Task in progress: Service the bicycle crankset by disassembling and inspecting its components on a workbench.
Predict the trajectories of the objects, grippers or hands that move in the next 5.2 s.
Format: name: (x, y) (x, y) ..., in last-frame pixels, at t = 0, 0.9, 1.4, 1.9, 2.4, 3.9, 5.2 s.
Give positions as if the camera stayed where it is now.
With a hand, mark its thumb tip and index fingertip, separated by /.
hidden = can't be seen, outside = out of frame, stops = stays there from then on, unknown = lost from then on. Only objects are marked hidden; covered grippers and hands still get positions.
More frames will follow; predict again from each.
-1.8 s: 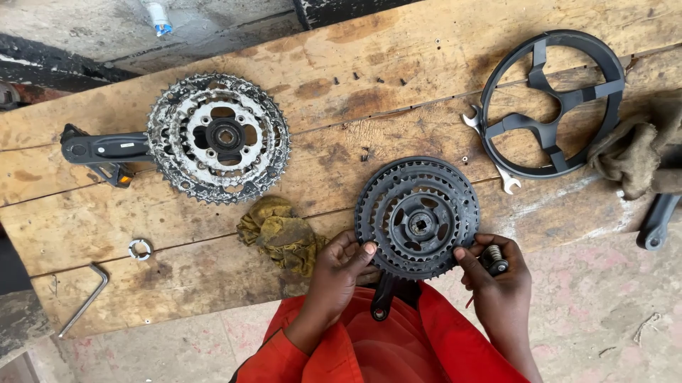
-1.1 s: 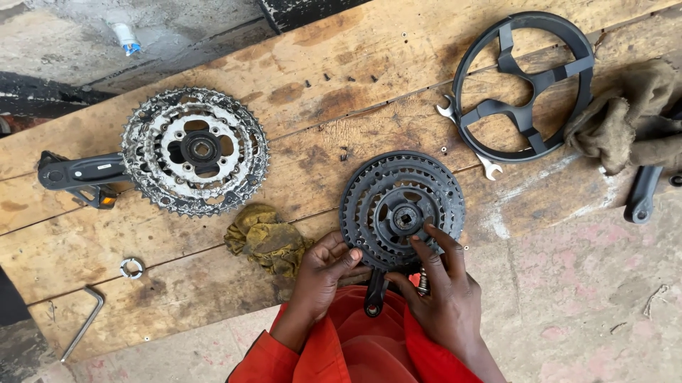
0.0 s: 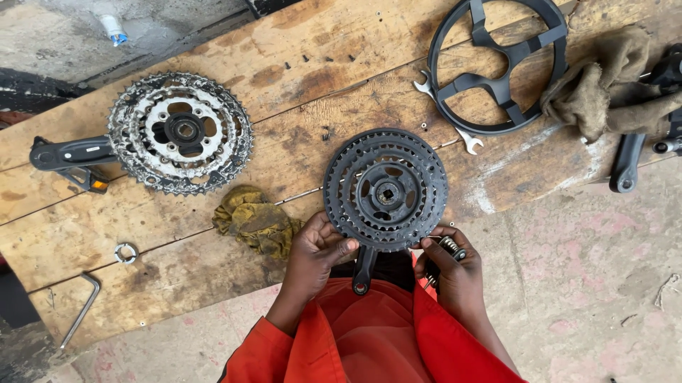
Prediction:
black Shimano triple crankset: (386, 193) (382, 196) (382, 197) (382, 198) (390, 203) (467, 287) (496, 378)
folding bike multi-tool: (447, 254) (444, 253) (443, 252) (445, 250) (454, 258) (522, 287) hidden
left hand: (356, 243)/(348, 216) (353, 244)/(341, 213) (352, 246)/(343, 216) (352, 248)/(344, 222) (338, 207)/(324, 191) (381, 381)/(361, 327) outside
right hand: (424, 241)/(431, 237) (423, 238)/(429, 235) (419, 236)/(427, 236) (420, 239)/(431, 239) (429, 246)/(440, 243) (474, 266)/(494, 246) (557, 340)/(590, 285)

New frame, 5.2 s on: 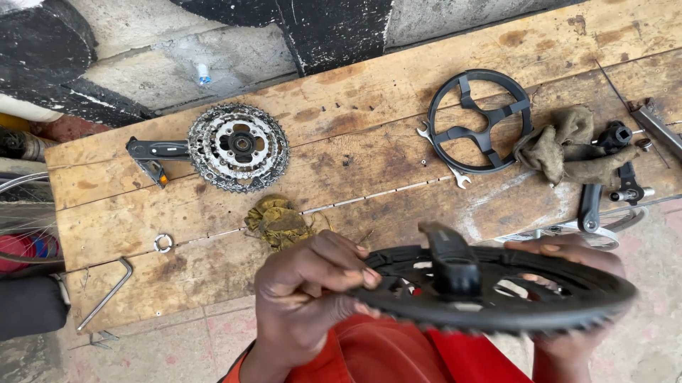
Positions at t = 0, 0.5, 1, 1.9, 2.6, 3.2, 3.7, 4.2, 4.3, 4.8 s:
black Shimano triple crankset: (480, 287) (448, 309) (434, 311) (397, 231) (390, 238) (395, 236) (394, 237) (396, 235) stops
folding bike multi-tool: hidden (581, 299) (567, 286) (487, 247) (462, 248) (463, 248) (464, 250) (472, 224) (459, 209) (439, 194)
left hand: (369, 303)/(352, 284) (313, 372)/(335, 355) (297, 370)/(325, 355) (342, 233)/(337, 225) (349, 235)/(340, 233) (430, 266)/(407, 218) (428, 267)/(411, 217) (430, 265)/(414, 214) (431, 265)/(413, 214) (434, 261)/(414, 214)
right hand: (528, 293)/(550, 255) (540, 347)/(553, 256) (523, 301)/(538, 242) (457, 240)/(461, 232) (436, 244)/(437, 239) (439, 245)/(441, 237) (442, 244)/(439, 239) (451, 218)/(451, 214) (440, 203)/(438, 197) (423, 193)/(414, 189)

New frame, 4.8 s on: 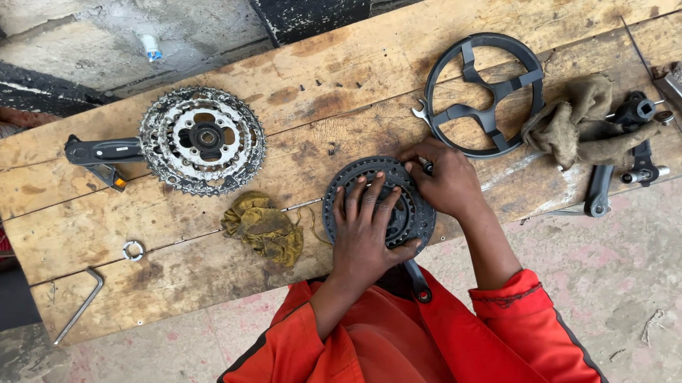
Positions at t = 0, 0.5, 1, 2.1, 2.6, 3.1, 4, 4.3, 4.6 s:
folding bike multi-tool: (425, 166) (428, 171) (429, 169) (427, 165) (428, 164) (428, 165) (453, 239) stops
left hand: (420, 239)/(398, 189) (420, 240)/(401, 191) (420, 239)/(401, 192) (421, 239)/(402, 191) (426, 255)/(403, 189) (422, 252)/(400, 190) (419, 257)/(403, 195) stops
right hand: (408, 165)/(398, 160) (407, 171)/(401, 164) (407, 170)/(404, 166) (405, 170)/(401, 165) (406, 169)/(402, 164) (405, 171)/(401, 162) (431, 236)/(428, 234) stops

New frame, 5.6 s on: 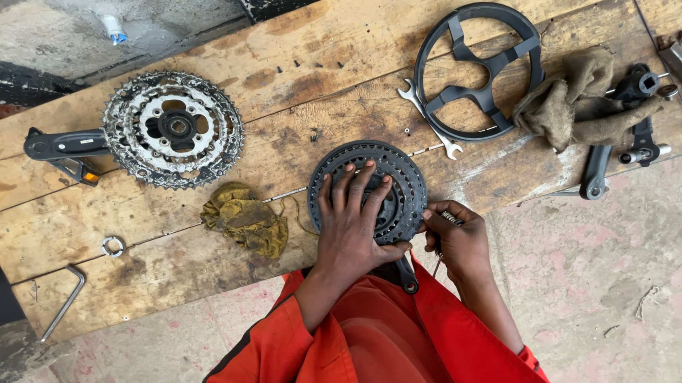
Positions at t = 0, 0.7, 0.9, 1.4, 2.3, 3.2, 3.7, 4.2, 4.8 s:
black Shimano triple crankset: (370, 199) (371, 200) (372, 200) (372, 199) (373, 199) (374, 208) (388, 208) (413, 217) (423, 247)
folding bike multi-tool: (448, 221) (445, 217) (446, 218) (448, 223) (447, 222) (447, 225) (464, 231) (499, 255) (508, 259)
left hand: (406, 243)/(390, 180) (407, 242)/(390, 181) (407, 243)/(391, 182) (407, 243)/(390, 183) (410, 243)/(388, 182) (331, 207)/(312, 169) (337, 212)/(322, 196) (351, 207)/(353, 195) (342, 312)/(348, 265)
right hand: (425, 214)/(425, 212) (416, 213)/(419, 211) (418, 214)/(419, 212) (422, 217)/(421, 213) (423, 214)/(418, 212) (422, 219)/(417, 218) (438, 227)/(442, 224) (476, 247)/(471, 234) (489, 255)/(483, 226)

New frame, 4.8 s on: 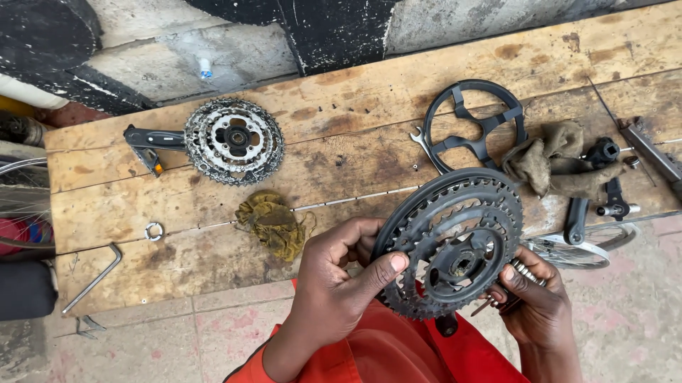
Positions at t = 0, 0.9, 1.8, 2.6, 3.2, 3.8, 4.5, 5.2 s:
black Shimano triple crankset: (452, 247) (453, 247) (412, 221) (402, 220) (400, 219) (402, 219) (402, 220) (407, 221)
folding bike multi-tool: (520, 279) (531, 295) (480, 277) (456, 280) (465, 258) (417, 252) (408, 253) (397, 259)
left hand: (402, 256)/(402, 237) (397, 234)/(393, 245) (356, 204)/(364, 197) (383, 239)/(362, 196) (371, 238)/(358, 211) (371, 250)/(366, 220) (376, 253)/(370, 225) (384, 253)/(378, 229)
right hand: (504, 274)/(499, 250) (518, 269)/(511, 255) (468, 236)/(459, 234) (445, 243)/(438, 246) (460, 251)/(481, 250) (413, 253)/(415, 235) (399, 253)/(402, 239) (401, 259)/(401, 248)

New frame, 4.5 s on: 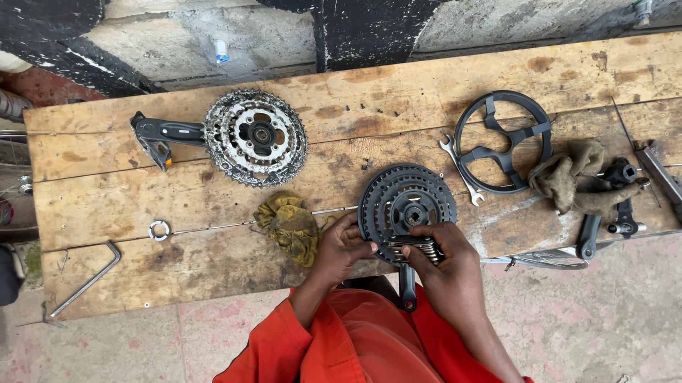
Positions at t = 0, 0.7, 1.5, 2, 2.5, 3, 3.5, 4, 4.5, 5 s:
folding bike multi-tool: (417, 249) (407, 255) (455, 250) (452, 290) (452, 312) (445, 306) (453, 307) (439, 311) (440, 313) (463, 321)
left hand: (378, 246)/(372, 217) (386, 246)/(380, 222) (381, 240)/(362, 209) (388, 250)/(382, 244) (371, 241)/(366, 225) (375, 231)/(373, 240) (375, 237)/(373, 237) (360, 228)/(377, 231) (362, 224)/(374, 231) (360, 227)/(370, 227)
right hand: (408, 249)/(411, 234) (413, 256)/(410, 243) (447, 260)/(462, 237) (462, 261)/(461, 263) (446, 262)/(440, 264) (432, 251)/(438, 271) (433, 255)/(430, 257) (400, 274)/(420, 224) (405, 277)/(422, 221) (414, 279)/(432, 238)

